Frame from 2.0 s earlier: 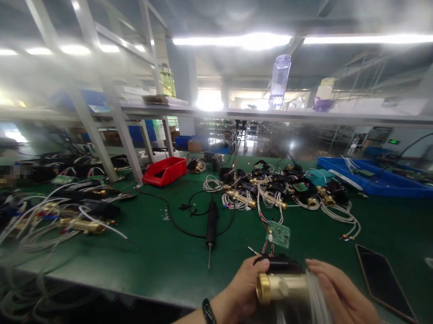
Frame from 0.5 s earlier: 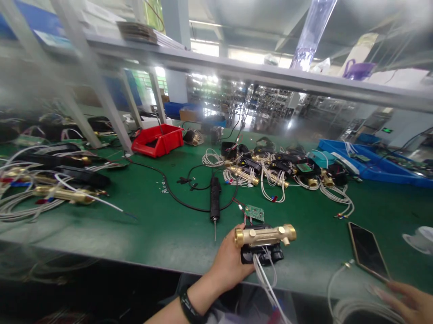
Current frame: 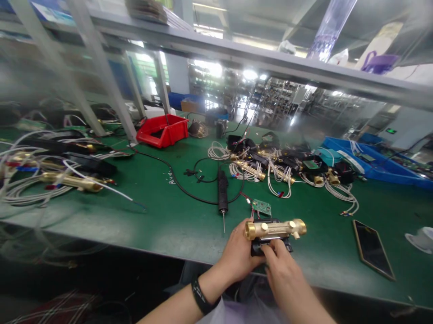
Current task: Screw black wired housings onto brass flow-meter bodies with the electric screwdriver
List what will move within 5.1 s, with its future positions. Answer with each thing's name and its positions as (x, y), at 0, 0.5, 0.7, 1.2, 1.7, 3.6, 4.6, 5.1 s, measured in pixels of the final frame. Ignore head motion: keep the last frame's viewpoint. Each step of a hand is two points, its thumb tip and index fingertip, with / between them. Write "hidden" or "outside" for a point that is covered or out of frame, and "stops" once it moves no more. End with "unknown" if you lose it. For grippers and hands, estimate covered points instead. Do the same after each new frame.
brass flow meter with black wired housing: (273, 233) (273, 233) (273, 233) (274, 234) (274, 234) (260, 231) hidden hidden
small black cable clamp: hidden hidden hidden hidden hidden hidden (187, 175) (175, 182)
left hand: (262, 256)/(261, 225) (264, 261)/(257, 221) (265, 259)/(259, 221) (264, 259)/(257, 220) (264, 255)/(260, 222) (256, 254)/(244, 222) unknown
right hand: (274, 269)/(257, 251) (281, 253)/(273, 246) (273, 258)/(271, 260) (282, 273)/(274, 275) (280, 279)/(270, 260) unknown

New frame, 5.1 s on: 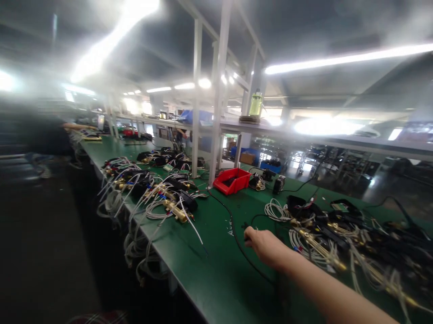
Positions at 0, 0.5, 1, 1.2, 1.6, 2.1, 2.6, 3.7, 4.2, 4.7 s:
small black cable clamp: (246, 237) hidden hidden hidden outside outside outside hidden hidden hidden
small silver screw: hidden hidden hidden hidden hidden hidden hidden hidden (257, 234) (270, 233)
right hand: (251, 245)/(248, 244) outside outside outside outside outside outside unknown

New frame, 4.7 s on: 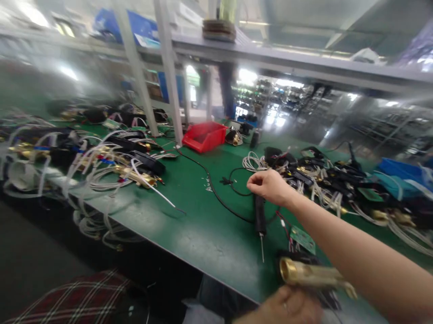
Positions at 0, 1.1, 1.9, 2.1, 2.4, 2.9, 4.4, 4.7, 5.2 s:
right hand: (252, 189)/(251, 192) (321, 295)/(324, 307) (335, 312)/(320, 296) (326, 308)/(311, 282) (327, 305)/(325, 302) (340, 314)/(331, 308) (330, 303)/(331, 312) (334, 305)/(331, 312) (317, 294)/(323, 303)

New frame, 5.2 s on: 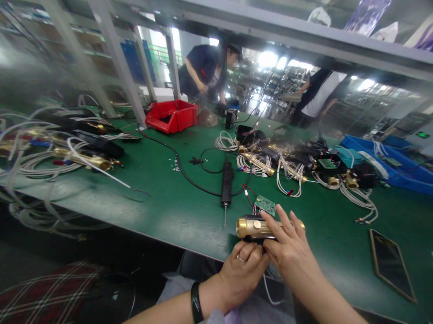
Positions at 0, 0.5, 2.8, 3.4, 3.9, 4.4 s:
black electric screwdriver: (227, 183) (227, 183) (234, 170) (339, 210) (333, 211) (335, 215)
right hand: (265, 244)/(268, 250) (263, 245)/(267, 248) (226, 165)/(230, 165) (298, 214)/(306, 195) (295, 214)/(302, 196) (296, 217)/(303, 198)

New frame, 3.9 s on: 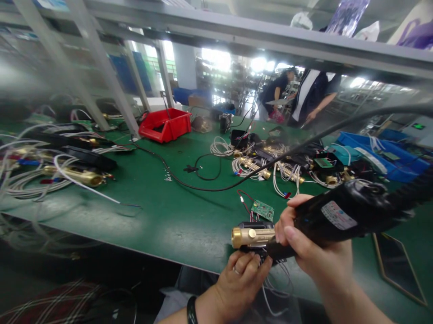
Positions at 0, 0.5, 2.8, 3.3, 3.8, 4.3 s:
black electric screwdriver: (326, 219) (328, 223) hidden (320, 236) (372, 228) (383, 251)
small silver screw: hidden hidden (164, 180) (160, 182) (247, 291) (251, 278)
left hand: (259, 275)/(272, 265) (259, 277)/(272, 265) (164, 180)/(160, 182) (161, 180)/(159, 183) (243, 292)/(238, 286) (252, 285)/(242, 273)

